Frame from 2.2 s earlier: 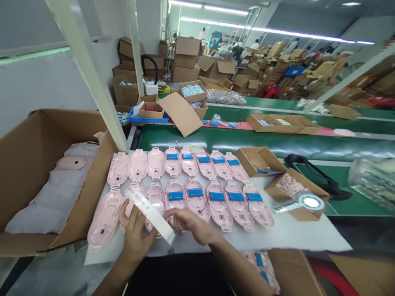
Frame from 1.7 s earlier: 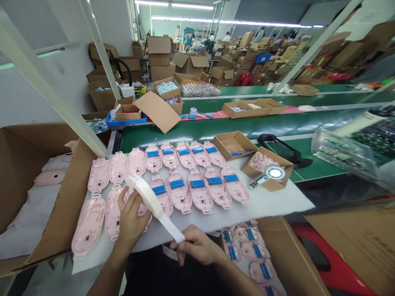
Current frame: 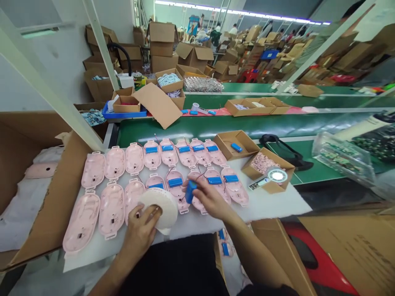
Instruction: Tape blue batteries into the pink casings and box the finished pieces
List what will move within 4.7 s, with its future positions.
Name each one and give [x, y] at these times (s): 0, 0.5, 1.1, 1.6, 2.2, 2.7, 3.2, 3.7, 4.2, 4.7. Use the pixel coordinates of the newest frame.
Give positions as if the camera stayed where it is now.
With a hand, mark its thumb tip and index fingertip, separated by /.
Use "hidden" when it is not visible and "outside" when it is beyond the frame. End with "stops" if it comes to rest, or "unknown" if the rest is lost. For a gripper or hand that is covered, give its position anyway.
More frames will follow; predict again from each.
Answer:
white tape roll: [159, 209] [158, 216] [122, 228] [80, 239] [106, 219] [147, 198] [149, 197] [159, 204] [159, 218] [115, 211]
blue battery pack: [190, 192] [177, 205] [167, 175] [135, 196] [133, 200] [136, 195] stops
blue battery pack: [236, 147] [236, 147] [236, 147] [236, 147] [236, 147] [236, 147] [230, 144] [182, 196] [193, 190] [141, 180]
left hand: [148, 222]/[161, 211] [145, 227]/[162, 217] [124, 240]/[125, 237] [89, 245]/[82, 242] [116, 230]/[106, 225] [151, 208]/[145, 199] [150, 209]/[150, 201] [151, 214]/[161, 208] [154, 229]/[161, 217] [119, 223]/[121, 212]
right hand: [195, 187]/[189, 176] [175, 212]/[170, 197] [160, 182]/[165, 168] [132, 202]/[130, 197] [132, 204]/[126, 204] [184, 225]/[180, 220] [234, 139]/[236, 140] [184, 209]/[181, 190] [188, 194]/[186, 184] [121, 189]/[126, 170]

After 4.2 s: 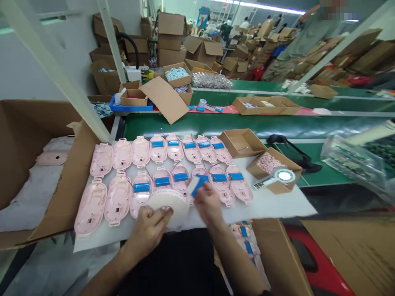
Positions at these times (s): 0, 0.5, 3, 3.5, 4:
white tape roll: [167, 208] [125, 198] hidden hidden [153, 200]
blue battery pack: [199, 185] [150, 171] [141, 147] stops
blue battery pack: hidden hidden [234, 139] [239, 128] [208, 178]
left hand: [162, 218]/[169, 207] [129, 210]/[131, 200] unknown
right hand: [198, 187]/[195, 177] [134, 177]/[137, 160] [234, 143]/[235, 141] [251, 129]/[242, 129] [210, 186]/[208, 171]

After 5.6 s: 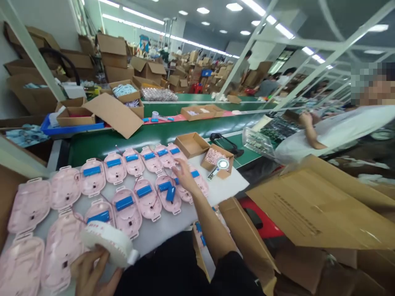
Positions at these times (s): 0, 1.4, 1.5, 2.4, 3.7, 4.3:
white tape roll: hidden [128, 240] [125, 238] outside outside outside
blue battery pack: [171, 193] [154, 228] [155, 225] [54, 246] [57, 239] [51, 248]
right hand: [173, 169]/[172, 167] [147, 243]/[145, 225] [152, 231]/[153, 218] [66, 247]/[65, 244] [74, 245]/[54, 252] [64, 251]/[57, 253]

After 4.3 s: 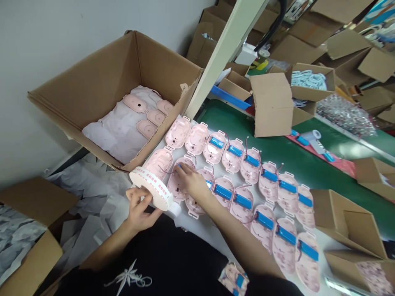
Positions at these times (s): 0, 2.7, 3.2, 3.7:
white tape roll: [151, 188] [341, 175] hidden hidden
left hand: [160, 201]/[155, 196] outside unknown

